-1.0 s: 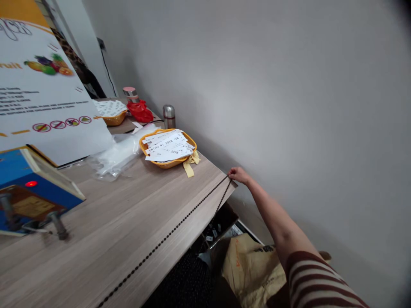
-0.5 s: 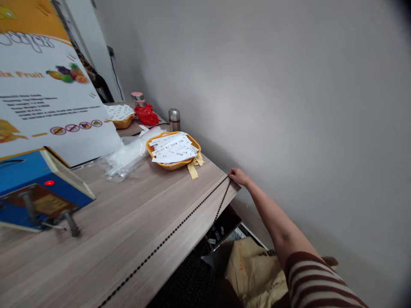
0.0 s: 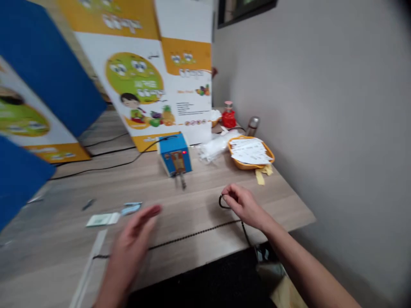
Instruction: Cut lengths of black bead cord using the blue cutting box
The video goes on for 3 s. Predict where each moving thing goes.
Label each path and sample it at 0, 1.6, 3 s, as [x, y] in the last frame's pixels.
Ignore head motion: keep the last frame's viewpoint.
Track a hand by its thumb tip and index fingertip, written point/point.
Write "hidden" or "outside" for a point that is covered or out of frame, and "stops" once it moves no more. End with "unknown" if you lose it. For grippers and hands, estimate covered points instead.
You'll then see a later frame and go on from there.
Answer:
black bead cord: [202, 232] [193, 232] [181, 250]
left hand: [164, 215]/[166, 205] [180, 194]/[183, 193] outside
right hand: [226, 197]/[227, 199] [194, 184]/[195, 186] [123, 266]/[121, 267]

